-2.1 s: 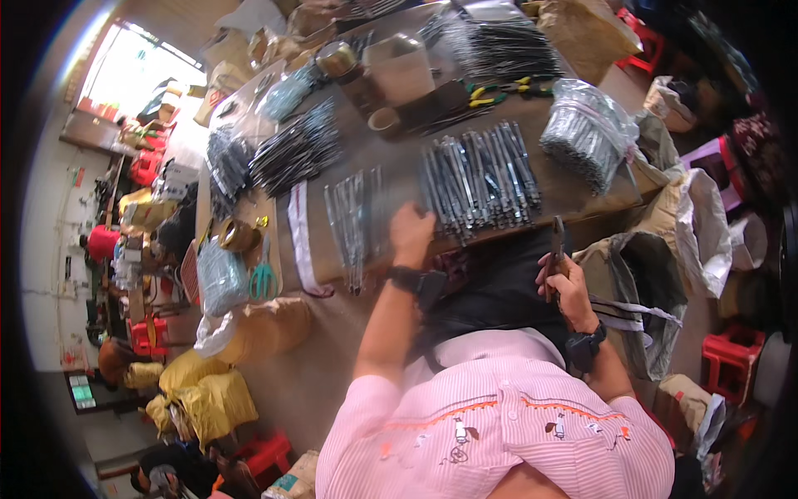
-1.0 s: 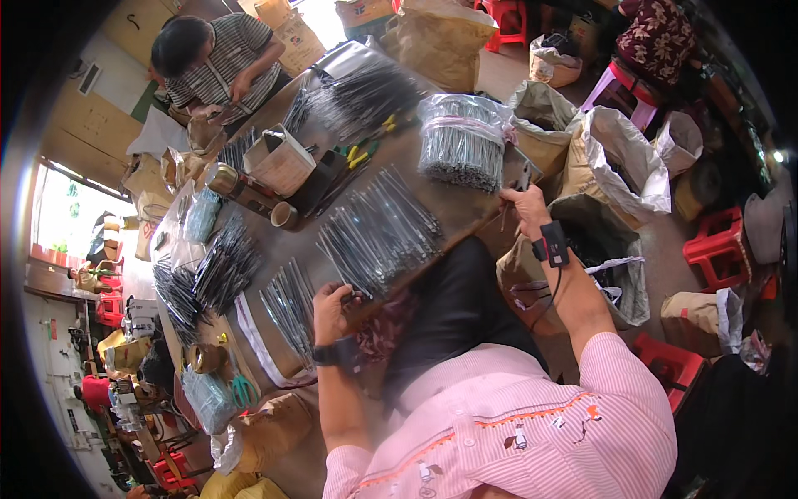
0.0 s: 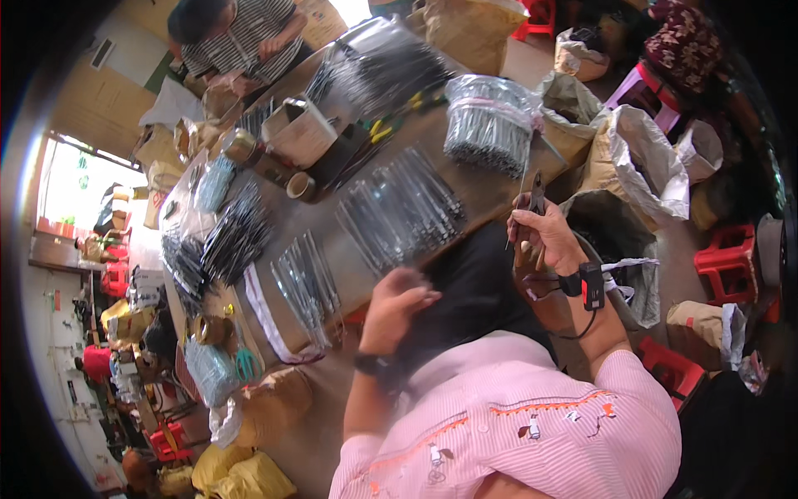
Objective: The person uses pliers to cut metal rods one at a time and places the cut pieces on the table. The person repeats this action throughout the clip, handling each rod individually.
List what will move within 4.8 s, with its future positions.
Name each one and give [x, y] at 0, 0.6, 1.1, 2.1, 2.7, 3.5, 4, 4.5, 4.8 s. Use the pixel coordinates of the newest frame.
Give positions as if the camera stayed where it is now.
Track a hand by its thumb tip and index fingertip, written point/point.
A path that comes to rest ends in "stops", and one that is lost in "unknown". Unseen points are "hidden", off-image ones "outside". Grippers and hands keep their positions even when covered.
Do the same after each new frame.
pliers with brown handles: [535, 215] [490, 247] [495, 241] [507, 259] [492, 265] [459, 261] [477, 247] [498, 243] [538, 205]
flat metal rod: [388, 249] [425, 253] [448, 260] [484, 274] [504, 276] [406, 250] [314, 276] hidden hidden
thin metal wire: [522, 187] [485, 237] [472, 257] [467, 246] [474, 238] [410, 241] [314, 272] hidden hidden
left hand: [423, 290]/[420, 276] [452, 278]/[448, 270] [465, 298]/[463, 284] [457, 273]/[459, 264] [455, 267]/[457, 256] [398, 281]/[393, 275] [334, 292]/[324, 287] [361, 258]/[353, 266] [370, 268]/[356, 261]
right hand: [519, 212]/[518, 206] [463, 265]/[465, 257] [476, 243]/[473, 235] [513, 273]/[492, 266] [509, 282]/[486, 254] [474, 280]/[457, 259] [488, 274]/[470, 258] [504, 267]/[490, 256] [540, 213]/[528, 211]

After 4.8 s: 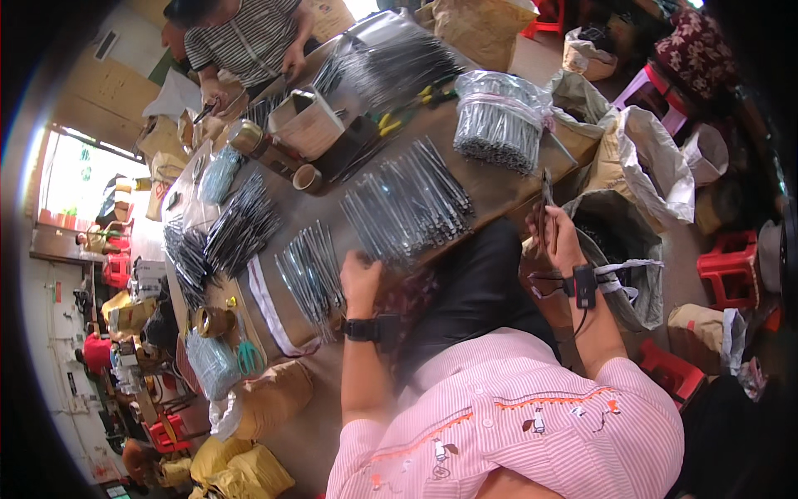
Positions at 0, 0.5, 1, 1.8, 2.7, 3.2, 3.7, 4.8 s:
pliers with brown handles: [546, 203] [554, 159] [550, 160] [557, 158] [506, 219] [497, 231] [499, 231] [503, 261]
flat metal rod: [354, 230] [356, 232] [360, 237] [361, 243] [436, 251] [427, 257] [445, 247] [511, 287]
thin metal wire: hidden hidden hidden [546, 145] [469, 218] [473, 248] [478, 255] [478, 241]
left hand: [376, 262]/[362, 255] [367, 258]/[367, 253] [370, 265]/[372, 259] [374, 288]/[374, 277] [456, 276]/[449, 266] [451, 280]/[447, 271] [469, 296]/[470, 280] [460, 273]/[464, 259]
right hand: [548, 211]/[536, 209] [537, 174]/[540, 168] [533, 171]/[538, 163] [551, 147]/[546, 147] [484, 236]/[488, 230] [473, 246]/[475, 232] [481, 244]/[479, 235] [507, 296]/[487, 272]

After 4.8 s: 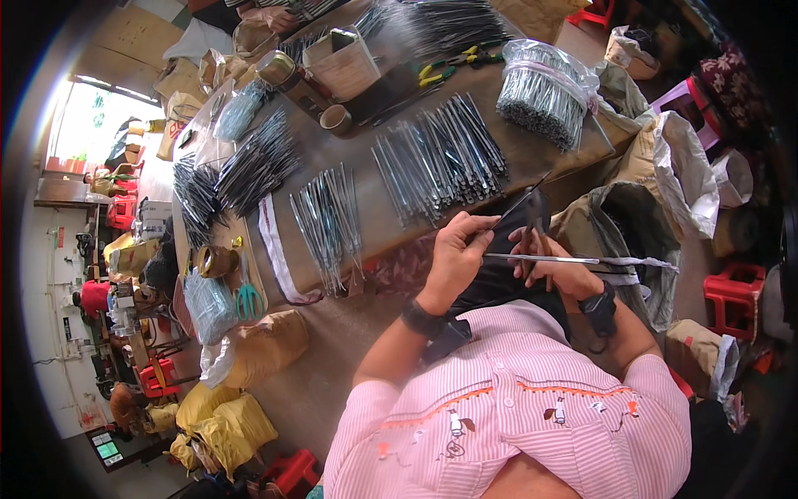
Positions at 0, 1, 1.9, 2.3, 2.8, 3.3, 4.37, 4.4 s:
pliers with brown handles: [532, 231] [520, 234] [514, 214] [515, 212] [591, 192] [597, 158] [557, 192] [557, 192]
flat metal rod: [539, 258] [537, 244] [329, 222] hidden hidden hidden hidden hidden
thin metal wire: [514, 205] [510, 202] [331, 217] hidden hidden hidden hidden hidden
flat metal rod: hidden hidden hidden hidden [382, 184] [379, 173] [473, 205] [472, 205]
left hand: [490, 234]/[496, 221] [487, 231]/[491, 220] [343, 239]/[336, 236] [400, 214]/[385, 208] [392, 213]/[390, 215] [387, 209]/[386, 205] [485, 239]/[481, 228] [488, 239]/[483, 228]
right hand: [532, 268]/[514, 240] [536, 254]/[523, 238] [522, 242]/[506, 211] [525, 247]/[504, 226] [601, 186]/[589, 176] [576, 157]/[579, 156] [536, 190]/[538, 185] [533, 193]/[535, 188]

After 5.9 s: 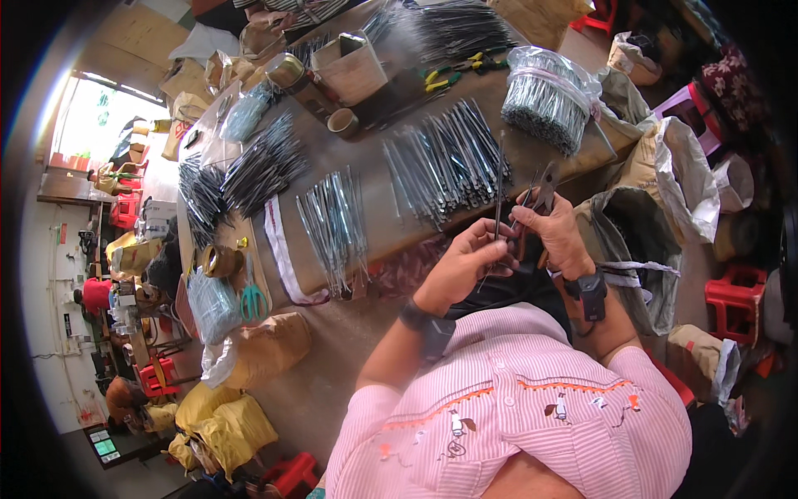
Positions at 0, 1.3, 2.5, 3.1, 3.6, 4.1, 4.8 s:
pliers with brown handles: [542, 203] [523, 244] [522, 236] [514, 221] [516, 220] [594, 183] [593, 155]
flat metal rod: [499, 200] [540, 261] [489, 229] [332, 225] hidden hidden hidden
thin metal wire: [512, 226] [513, 210] [502, 210] [334, 220] hidden hidden hidden
left hand: [504, 246]/[508, 241] [489, 236]/[494, 224] [483, 244]/[474, 226] [347, 239]/[341, 237] [406, 214]/[393, 211] [390, 231]/[388, 225] [409, 229]/[409, 223]
right hand: [517, 209]/[519, 201] [542, 268]/[527, 243] [532, 254]/[528, 244] [524, 244]/[514, 236] [526, 250]/[514, 242] [593, 176]/[586, 168] [573, 162]/[576, 159]

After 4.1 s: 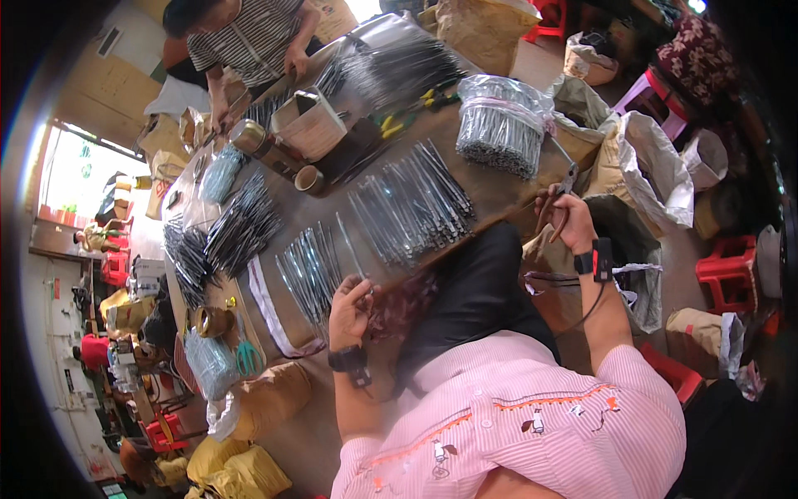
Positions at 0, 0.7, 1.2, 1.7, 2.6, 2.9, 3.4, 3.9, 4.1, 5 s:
pliers with brown handles: [557, 201] [554, 172] [562, 178] [553, 203] [507, 226] [496, 232] [488, 234] [505, 251] [505, 254] [489, 263]
flat metal rod: [350, 247] [368, 239] [363, 240] [394, 250] [423, 253] [449, 253] [437, 258] [474, 268] [495, 278] [488, 261]
thin metal wire: hidden hidden [544, 153] [541, 191] [477, 234] [473, 251] [472, 249] [463, 245] [468, 240] [468, 236]
left hand: [364, 281]/[362, 276] [381, 279]/[380, 272] [380, 286]/[378, 277] [410, 291]/[409, 281] [452, 279]/[446, 271] [468, 295]/[466, 278] [451, 269]/[457, 274] [450, 273]/[452, 264] [450, 273]/[452, 262] [454, 274]/[447, 258]
right hand: [556, 194]/[548, 188] [535, 182]/[538, 178] [554, 165]/[550, 166] [543, 187]/[540, 189] [479, 235]/[479, 224] [476, 241]/[471, 229] [468, 248]/[470, 244] [514, 238]/[494, 246] [512, 285]/[489, 270] [503, 280]/[498, 269]

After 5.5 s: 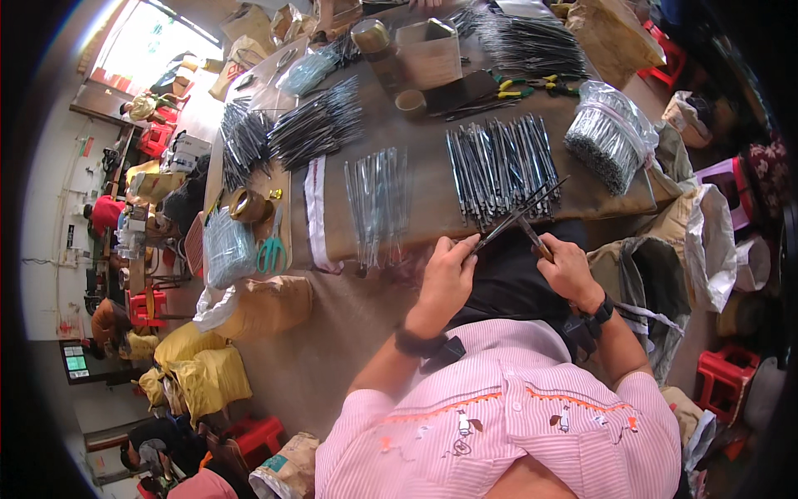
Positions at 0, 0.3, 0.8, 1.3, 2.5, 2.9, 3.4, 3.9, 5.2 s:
pliers with brown handles: [537, 242] [517, 238] [542, 227] [569, 237] [640, 196] [645, 204] [636, 203] [628, 221] [585, 225]
flat metal rod: [509, 220] [484, 212] [376, 199] hidden hidden hidden hidden hidden hidden
thin metal wire: [529, 205] [498, 192] [380, 194] hidden hidden hidden hidden hidden hidden
flat metal rod: hidden hidden hidden [452, 174] [455, 186] [458, 187] [455, 189] [508, 206] [535, 228]
thin metal wire: hidden hidden hidden hidden hidden hidden [636, 174] [627, 200] [557, 232]
left hand: [477, 260]/[475, 238] [463, 246]/[460, 230] [390, 220]/[383, 220] [460, 215]/[446, 204] [450, 229]/[452, 220] [452, 232]/[452, 223] [455, 239]/[453, 228] [503, 254]/[506, 247] [534, 271]/[539, 255]
right hand: [542, 259]/[540, 250] [526, 257]/[522, 245] [549, 252]/[537, 239] [571, 262]/[557, 251] [622, 192]/[625, 193] [626, 201]/[629, 201] [639, 185]/[633, 185] [624, 204]/[621, 205] [567, 224]/[564, 212]

